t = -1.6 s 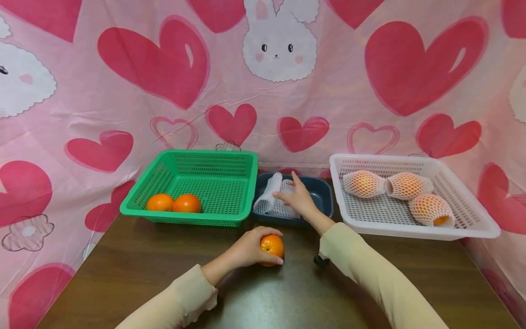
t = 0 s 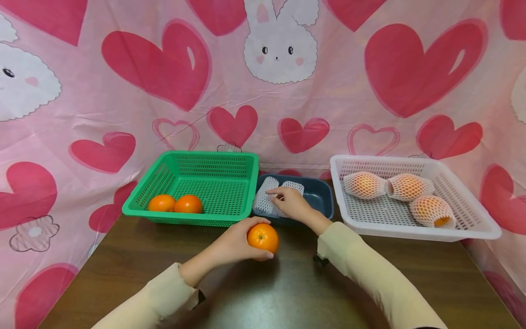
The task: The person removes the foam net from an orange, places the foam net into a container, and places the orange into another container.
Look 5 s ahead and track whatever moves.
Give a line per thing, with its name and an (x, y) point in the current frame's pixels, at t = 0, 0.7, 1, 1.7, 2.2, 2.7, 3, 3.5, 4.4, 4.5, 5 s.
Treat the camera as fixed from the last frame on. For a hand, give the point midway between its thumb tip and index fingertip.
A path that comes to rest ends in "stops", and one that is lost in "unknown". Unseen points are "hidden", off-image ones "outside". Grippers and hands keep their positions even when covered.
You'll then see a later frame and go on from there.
orange: (262, 239) (237, 214) (229, 201) (225, 199) (225, 203) (225, 207) stops
left hand: (270, 240) (245, 209) (237, 194) (229, 194) (229, 202) (228, 205) (228, 205) (229, 204) (238, 185) (241, 184) (266, 183)
right hand: (268, 198) (255, 200) (249, 203) (249, 204) (249, 204) (250, 203) (250, 204) (251, 204) (270, 195) (275, 194) (312, 186)

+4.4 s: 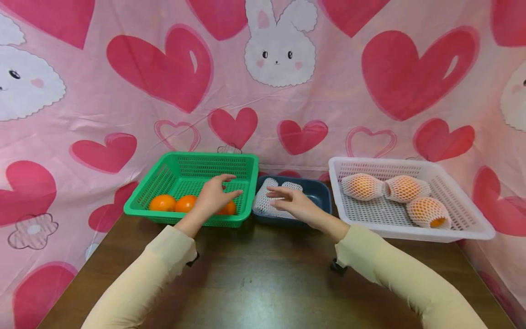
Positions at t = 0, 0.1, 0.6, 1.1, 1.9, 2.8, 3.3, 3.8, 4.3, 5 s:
left hand: (238, 185) (241, 184) (266, 183) (300, 188) (339, 196) (343, 201) (342, 201) (342, 201) (342, 202) (338, 206)
right hand: (269, 196) (275, 194) (310, 186) (348, 176) (368, 178) (370, 187) (367, 191) (369, 193) (372, 191) (370, 187)

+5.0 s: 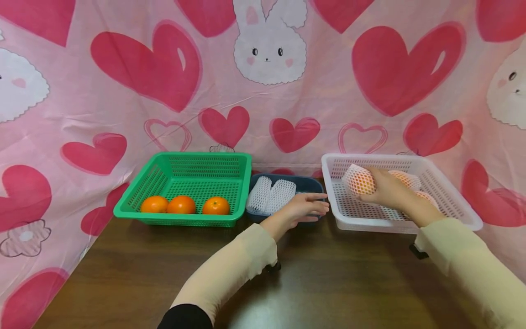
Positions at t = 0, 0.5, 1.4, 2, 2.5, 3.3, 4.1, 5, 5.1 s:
orange: (361, 182) (351, 181) (307, 210) (290, 236) (284, 243) (287, 249) (289, 252) stops
white foam net: (358, 180) (349, 179) (305, 209) (289, 234) (284, 241) (287, 246) (289, 250) stops
left hand: (330, 203) (322, 203) (292, 217) (285, 232) (281, 241) (284, 239) (284, 240) stops
right hand: (362, 183) (350, 181) (305, 210) (288, 234) (285, 243) (285, 238) (290, 240) (289, 249) (289, 249)

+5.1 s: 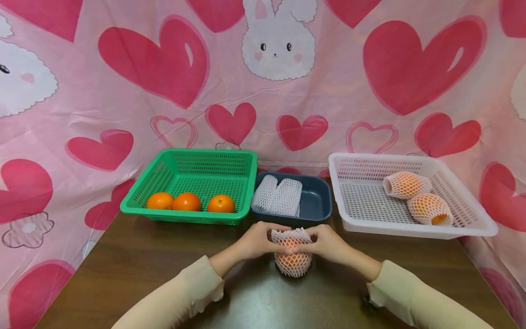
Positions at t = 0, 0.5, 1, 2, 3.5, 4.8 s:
orange: (293, 255) (289, 255) (286, 252) (283, 250) (276, 250) (274, 249)
white foam net: (292, 251) (289, 251) (287, 248) (285, 246) (284, 237) (291, 209)
left hand: (292, 243) (288, 242) (286, 240) (283, 240) (280, 239) (280, 244)
right hand: (294, 250) (295, 248) (294, 252) (292, 243) (289, 240) (296, 210)

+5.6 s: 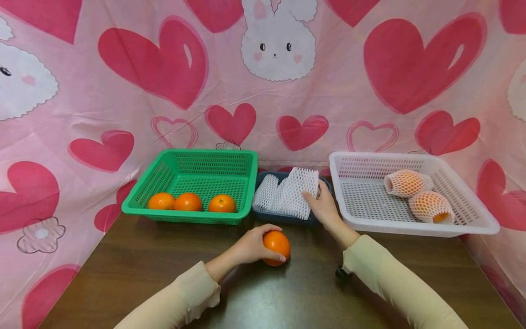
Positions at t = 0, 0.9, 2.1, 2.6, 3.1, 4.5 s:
orange: (275, 248) (275, 248) (271, 243) (257, 238) (235, 211) (189, 179)
left hand: (283, 245) (283, 245) (279, 237) (265, 231) (242, 202) (187, 171)
right hand: (310, 185) (298, 197) (296, 197) (283, 195) (263, 199) (249, 203)

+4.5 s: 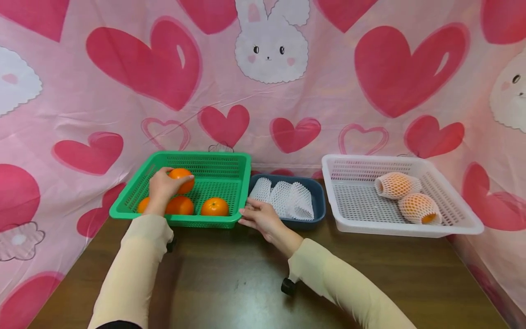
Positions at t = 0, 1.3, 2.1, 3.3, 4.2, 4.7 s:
left hand: (179, 173) (174, 182) (178, 177) (260, 186) (321, 197) (337, 201)
right hand: (242, 205) (242, 205) (248, 202) (318, 191) (380, 188) (407, 188)

